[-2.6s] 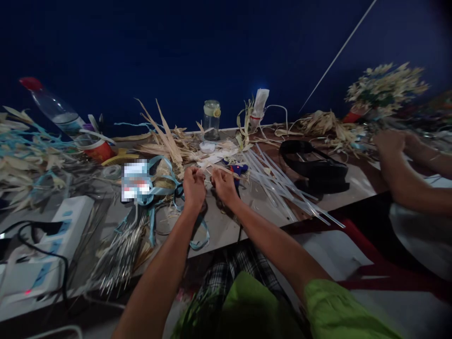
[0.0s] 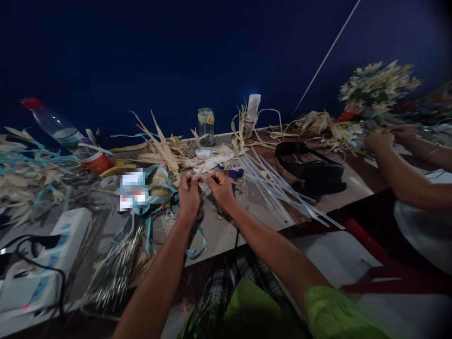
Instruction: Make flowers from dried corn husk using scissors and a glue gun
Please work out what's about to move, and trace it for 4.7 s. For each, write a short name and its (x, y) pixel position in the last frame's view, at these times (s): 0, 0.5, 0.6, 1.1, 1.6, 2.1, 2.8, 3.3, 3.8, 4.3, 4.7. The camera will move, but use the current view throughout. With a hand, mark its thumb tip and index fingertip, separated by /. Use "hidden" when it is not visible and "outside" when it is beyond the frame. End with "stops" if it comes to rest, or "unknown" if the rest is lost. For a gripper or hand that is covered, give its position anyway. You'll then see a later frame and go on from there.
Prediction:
left hand: (196, 176)/(196, 180) (198, 177)/(196, 181) (198, 177)/(195, 181) (196, 178)/(194, 181) (197, 178)/(196, 181) (199, 177)/(196, 182) (204, 179)/(197, 182) stops
right hand: (205, 176)/(208, 183) (204, 178)/(206, 181) (207, 176)/(208, 179) (204, 183)/(199, 180) (203, 182)/(202, 183) (202, 180)/(205, 179) (203, 181)/(206, 180) (202, 181)/(202, 180) (207, 175)/(209, 178) stops

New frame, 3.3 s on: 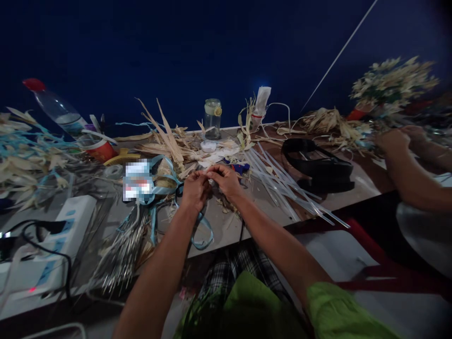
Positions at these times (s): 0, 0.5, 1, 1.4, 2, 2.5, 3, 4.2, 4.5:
corn husk petal on a thin stem: (207, 173) (212, 171) (213, 171) (212, 172) (213, 169) stops
left hand: (211, 172)/(203, 175) (214, 171)/(210, 175) (215, 173)/(209, 177) (213, 171)/(209, 178) (214, 174)/(210, 176) (215, 174)/(212, 172) (217, 177)/(213, 166) (218, 180)/(211, 176) (217, 179)/(211, 175)
right hand: (209, 173)/(209, 172) (214, 167)/(216, 171) (215, 167)/(218, 171) (213, 169)/(216, 171) (219, 162)/(219, 165) (216, 168)/(219, 171) (221, 163)/(225, 167) (214, 167)/(218, 172) (215, 168)/(218, 162)

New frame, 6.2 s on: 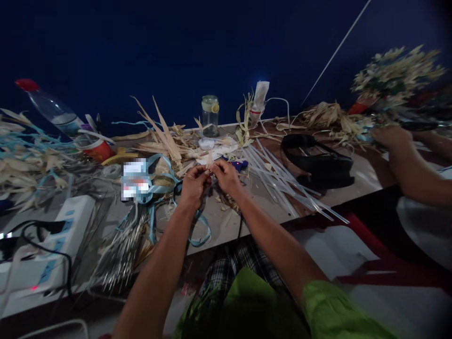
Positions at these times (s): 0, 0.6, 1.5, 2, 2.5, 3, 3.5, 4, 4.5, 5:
corn husk petal on a thin stem: (209, 168) (205, 166) (210, 166) (209, 165) (209, 166) (201, 163) (204, 163) (202, 162) (201, 161) (196, 160)
blue hot glue gun: (240, 166) (240, 166) (240, 166) (240, 166) (240, 166) (240, 166) (240, 166) (236, 168) (251, 160) (251, 148)
left hand: (212, 172)/(208, 169) (209, 170)/(203, 169) (212, 171)/(204, 169) (214, 172)/(206, 170) (213, 172)/(205, 170) (206, 171)/(198, 169) (206, 170)/(200, 167) (204, 170)/(198, 166) (204, 169)/(198, 166) (199, 167)/(193, 165)
right hand: (210, 164)/(213, 171) (210, 169)/(209, 167) (214, 163)/(215, 168) (211, 164)/(214, 170) (215, 161)/(215, 169) (235, 154)/(234, 162) (244, 170)/(247, 180) (231, 168)/(237, 170) (246, 153)/(242, 158) (244, 145)/(239, 145)

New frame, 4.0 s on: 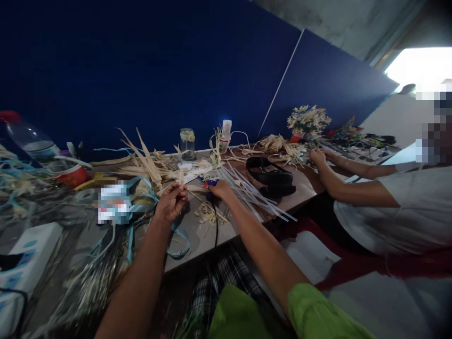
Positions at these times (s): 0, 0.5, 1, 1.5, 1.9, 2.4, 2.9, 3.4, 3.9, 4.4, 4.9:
blue hot glue gun: (211, 185) (220, 177) (216, 168) (214, 174) (211, 177) (209, 182) stops
right hand: (208, 186)/(213, 188) (219, 172)/(216, 176) (215, 166)/(212, 166) (213, 176)/(206, 175) (203, 189)/(202, 186) (199, 193)/(199, 192) (199, 193)/(202, 195) (198, 194)/(201, 195) (199, 192)/(201, 193) (198, 194)/(200, 195) (198, 192)/(198, 193)

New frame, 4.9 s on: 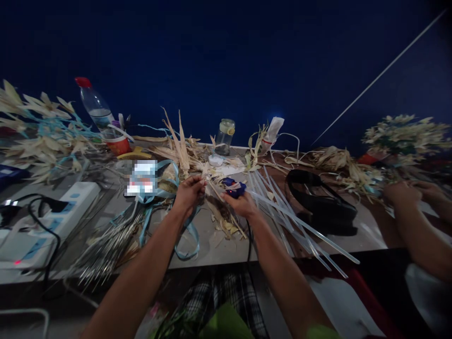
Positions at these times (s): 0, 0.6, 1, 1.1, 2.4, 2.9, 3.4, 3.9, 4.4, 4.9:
corn husk petal on a thin stem: (205, 174) (205, 174) (205, 174) (205, 174) (204, 174) (205, 175) (209, 177) stops
blue hot glue gun: (235, 188) (237, 188) (240, 186) (241, 186) (234, 192) (236, 196) (247, 193) stops
right hand: (222, 193)/(221, 194) (223, 193)/(223, 192) (224, 192)/(226, 191) (227, 189)/(227, 187) (244, 180)/(232, 185) (243, 186)/(235, 203) (223, 182)/(219, 179) (215, 183)/(213, 182) stops

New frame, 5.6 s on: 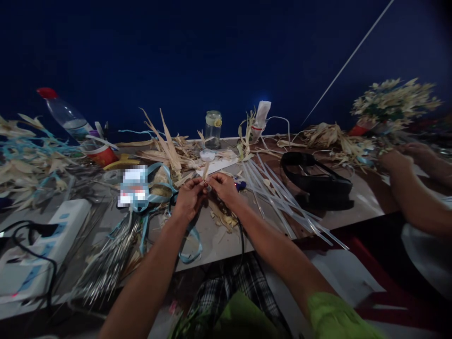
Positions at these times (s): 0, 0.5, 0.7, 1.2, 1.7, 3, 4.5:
left hand: (208, 182)/(204, 181) (207, 183)/(203, 182) (209, 185)/(204, 183) (210, 186)/(207, 184) (210, 186)/(208, 185) (213, 184)/(211, 188) (204, 184)/(204, 187)
right hand: (207, 179)/(208, 184) (211, 177)/(212, 182) (213, 175)/(214, 180) (213, 178)/(215, 182) (215, 178)/(216, 182) (214, 177)/(217, 184) (215, 174)/(214, 178)

